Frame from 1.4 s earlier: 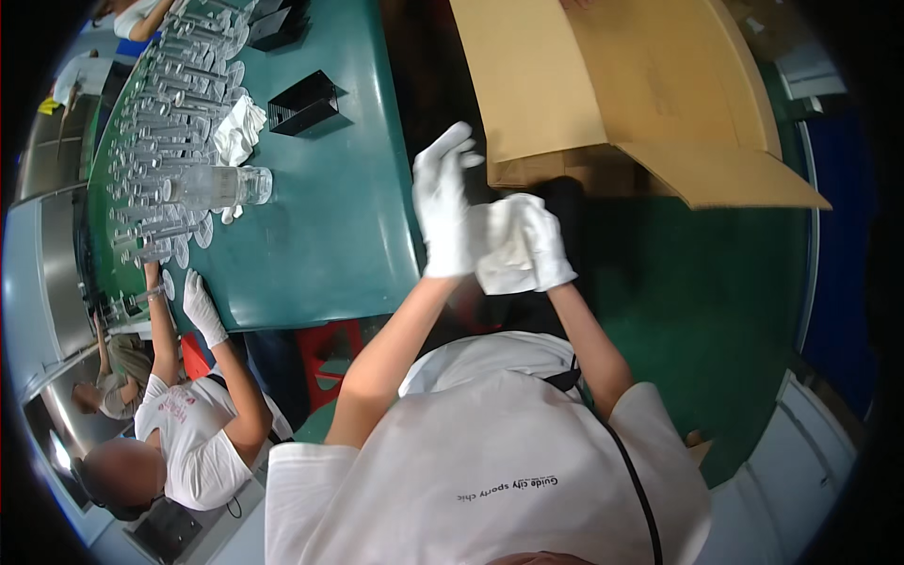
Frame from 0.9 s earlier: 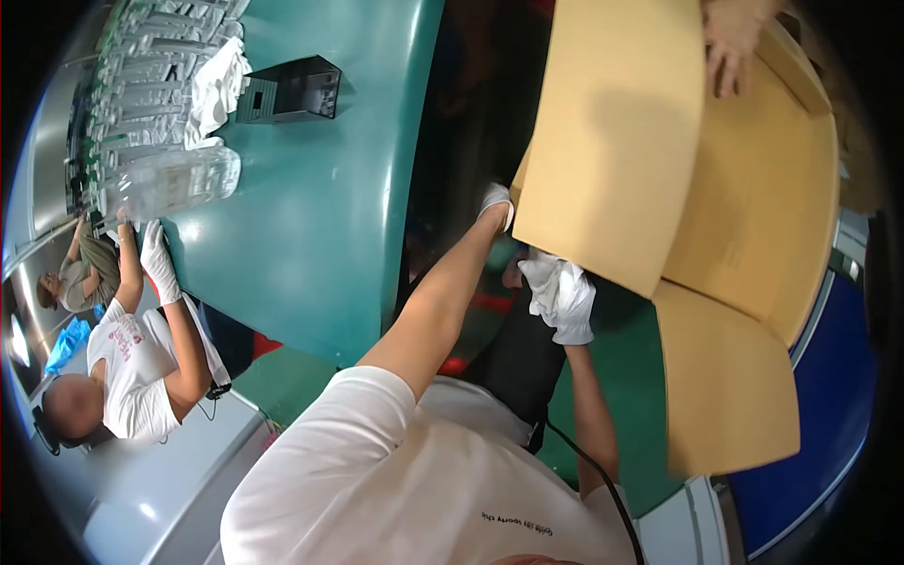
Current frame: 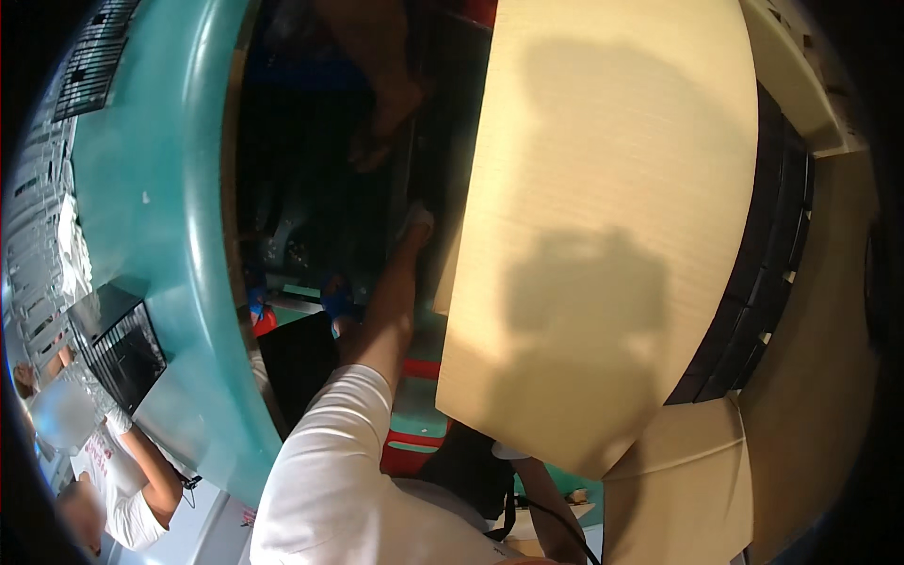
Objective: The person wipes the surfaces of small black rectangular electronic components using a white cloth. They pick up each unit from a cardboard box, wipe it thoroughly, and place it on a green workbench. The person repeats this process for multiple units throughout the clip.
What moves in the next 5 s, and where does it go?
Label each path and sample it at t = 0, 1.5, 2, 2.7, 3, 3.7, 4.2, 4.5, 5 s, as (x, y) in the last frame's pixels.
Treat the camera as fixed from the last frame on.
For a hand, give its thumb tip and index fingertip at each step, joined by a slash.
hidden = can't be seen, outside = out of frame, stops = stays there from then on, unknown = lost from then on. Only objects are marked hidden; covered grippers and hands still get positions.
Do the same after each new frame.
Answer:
white cloth: hidden (492, 368) (460, 417) outside (212, 524) (261, 527) (303, 508) (296, 509) (200, 528)
black rectangular housing: hidden (402, 451) (225, 520) (236, 505) (194, 451) (202, 466) (219, 489) (220, 497) (231, 515)
left hand: (418, 229)/(424, 229) (349, 530)/(335, 502) (239, 529)/(222, 508) (248, 516)/(237, 501) (263, 500)/(252, 484) (230, 486)/(232, 488) (249, 502)/(243, 500) (257, 516)/(249, 509) (205, 506)/(215, 499)
right hand: (481, 410)/(494, 390) (518, 367)/(507, 349) (478, 424)/(469, 394) outside (253, 545)/(229, 537) (287, 549)/(281, 535) (331, 525)/(313, 514) (337, 529)/(307, 527) (249, 552)/(218, 536)

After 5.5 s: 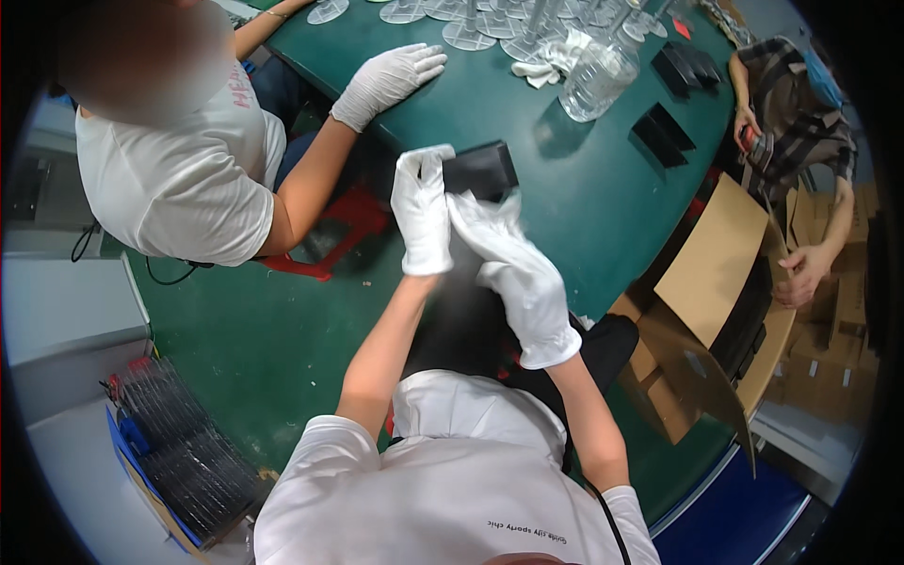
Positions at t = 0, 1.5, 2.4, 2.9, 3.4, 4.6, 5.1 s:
white cloth: (487, 226) (571, 252) (682, 208) (566, 245) (631, 209) (651, 233) (588, 349)
black rectangular housing: (662, 136) (676, 136) (606, 222) (597, 213) hidden (605, 236) (601, 256)
left hand: (438, 151)/(441, 158) (672, 158)/(682, 149) (578, 243)/(580, 227) (564, 257)/(566, 244) (567, 210)/(571, 204) (575, 254)/(603, 255) (564, 279)/(588, 258)
right hand: (503, 263)/(495, 240) (613, 248)/(606, 230) (660, 217)/(663, 199) (565, 296)/(561, 275) (599, 208)/(615, 185) (615, 268)/(639, 223) (626, 345)/(610, 314)

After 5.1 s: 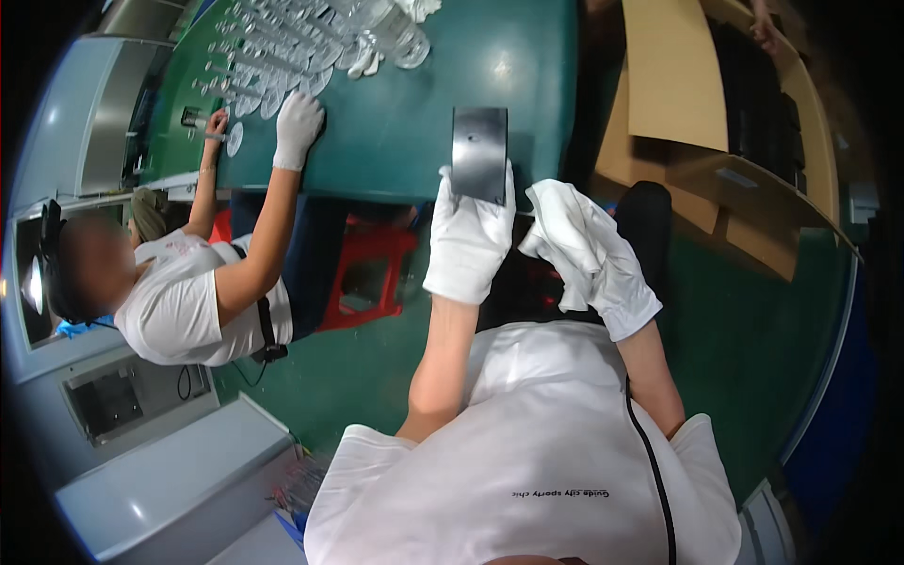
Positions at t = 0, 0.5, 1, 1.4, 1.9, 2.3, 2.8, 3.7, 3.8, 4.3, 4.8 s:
white cloth: (559, 237) (536, 131) (508, 167) (455, 243) (502, 163) (539, 22) outside (534, 103) (568, 127) (419, 80) (514, 192)
black rectangular housing: (479, 153) (521, 180) (493, 166) (475, 157) (343, 106) (355, 84) hidden hidden hidden hidden hidden
black rectangular housing: outside outside outside outside outside outside outside (432, 102) (423, 102) (418, 117) (414, 130)
black rectangular housing: outside outside outside outside outside outside outside (441, 72) stops
black rectangular housing: outside outside outside outside outside outside outside (464, 38) stops
black rectangular housing: outside outside outside outside outside outside outside (488, 13) stops
left hand: (479, 195)/(487, 162) (522, 222)/(533, 199) (520, 213)/(516, 196) (484, 190)/(479, 177) (344, 147)/(344, 137) outside outside (402, 97)/(410, 92) (416, 149)/(444, 152) (492, 154)/(469, 129) (417, 154)/(440, 149)
right hand: (593, 209)/(562, 191) (581, 137)/(547, 117) (471, 217)/(462, 182) (486, 248)/(463, 230) (521, 143)/(508, 127) outside outside (546, 71)/(529, 67) (572, 82)/(556, 79) (399, 125)/(380, 107) (533, 137)/(522, 134)

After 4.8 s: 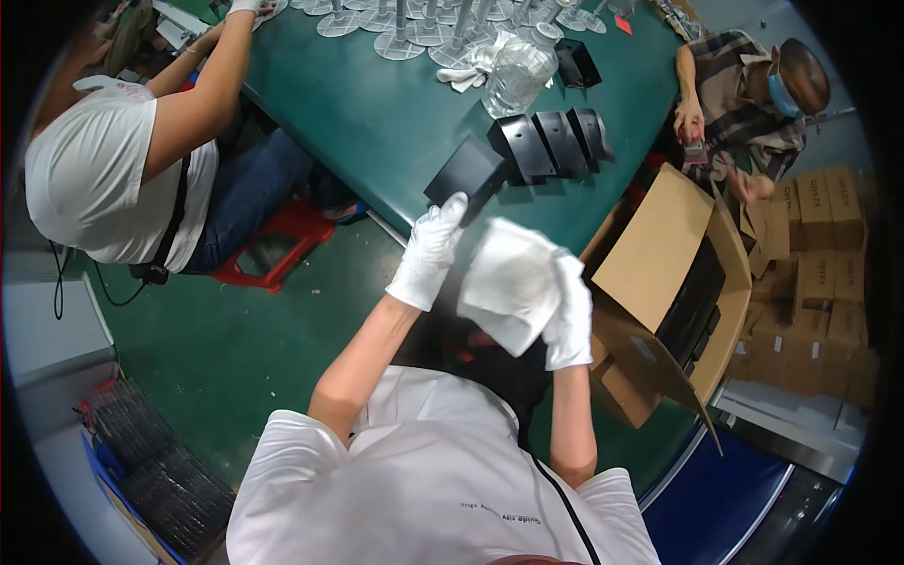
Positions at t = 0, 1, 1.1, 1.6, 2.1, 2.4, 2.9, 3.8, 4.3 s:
white cloth: (508, 285) (457, 256) (430, 287) (504, 205) (442, 329) (491, 309) (540, 295) (471, 274) (535, 252)
black rectangular housing: (466, 175) (501, 235) (489, 234) (484, 188) (434, 145) (408, 129) stops
black rectangular housing: (521, 148) (521, 148) (521, 148) (521, 148) (521, 148) (521, 148) (518, 142) (487, 224) (521, 284)
left hand: (458, 200)/(472, 207) (457, 282)/(454, 253) (461, 281)/(447, 263) (435, 227)/(475, 221) (388, 158)/(413, 148) (413, 201)/(431, 189) (498, 159)/(522, 158) (483, 259)/(482, 236) (497, 315)/(502, 306)
right hand: (559, 261)/(543, 245) (437, 296)/(432, 265) (439, 323)/(431, 293) (489, 228)/(496, 198) (472, 304)/(460, 290) (524, 298)/(505, 284) (580, 291)/(556, 270) (459, 313)/(448, 286) (576, 271)/(553, 250)

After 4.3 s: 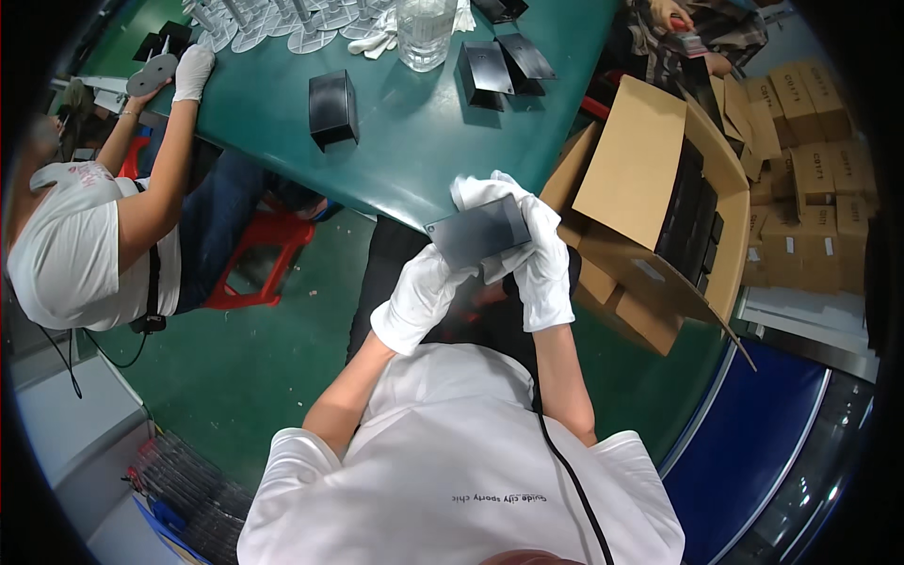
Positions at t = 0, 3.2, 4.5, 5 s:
white cloth: (492, 195) (458, 207) (505, 194) (481, 239)
black rectangular housing: (479, 232) (363, 102) stops
black rectangular housing: (484, 72) (479, 163) (453, 221) (473, 181)
left hand: (468, 270)/(472, 259) (481, 228)/(469, 191) (464, 257)/(472, 240) (447, 236)/(457, 224)
right hand: (538, 204)/(512, 188) (438, 249)/(429, 209) (468, 234)/(475, 202) (515, 243)/(512, 226)

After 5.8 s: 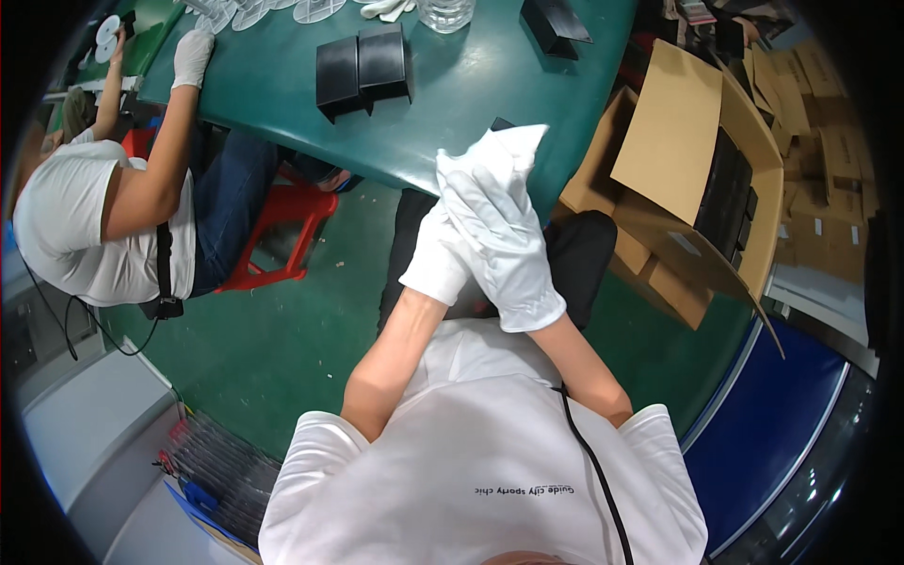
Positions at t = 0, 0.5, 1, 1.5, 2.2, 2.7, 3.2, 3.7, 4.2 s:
white cloth: (494, 167) (534, 241) (527, 251) (571, 240) (550, 106) (552, 262) (562, 150) (524, 147) (529, 261)
black rectangular housing: (499, 130) (491, 135) (420, 78) stops
black rectangular housing: (555, 25) (555, 25) (555, 25) (544, 15) (508, 149) (521, 143) (550, 199) (474, 189) (500, 153)
left hand: (464, 191)/(483, 171) (454, 155)/(472, 155) (432, 172)/(443, 150) (563, 21)/(569, 32) (488, 145)/(516, 130) (500, 174)/(510, 176) (526, 236)/(541, 220) (503, 233)/(505, 228) (482, 206)/(483, 209)
right hand: (463, 231)/(456, 195) (577, 235)/(560, 215) (587, 223)/(548, 211) (611, 232)/(588, 208) (506, 120)/(514, 80) (599, 235)/(588, 223) (614, 172)/(572, 145) (499, 208)/(499, 164) (580, 232)/(557, 210)

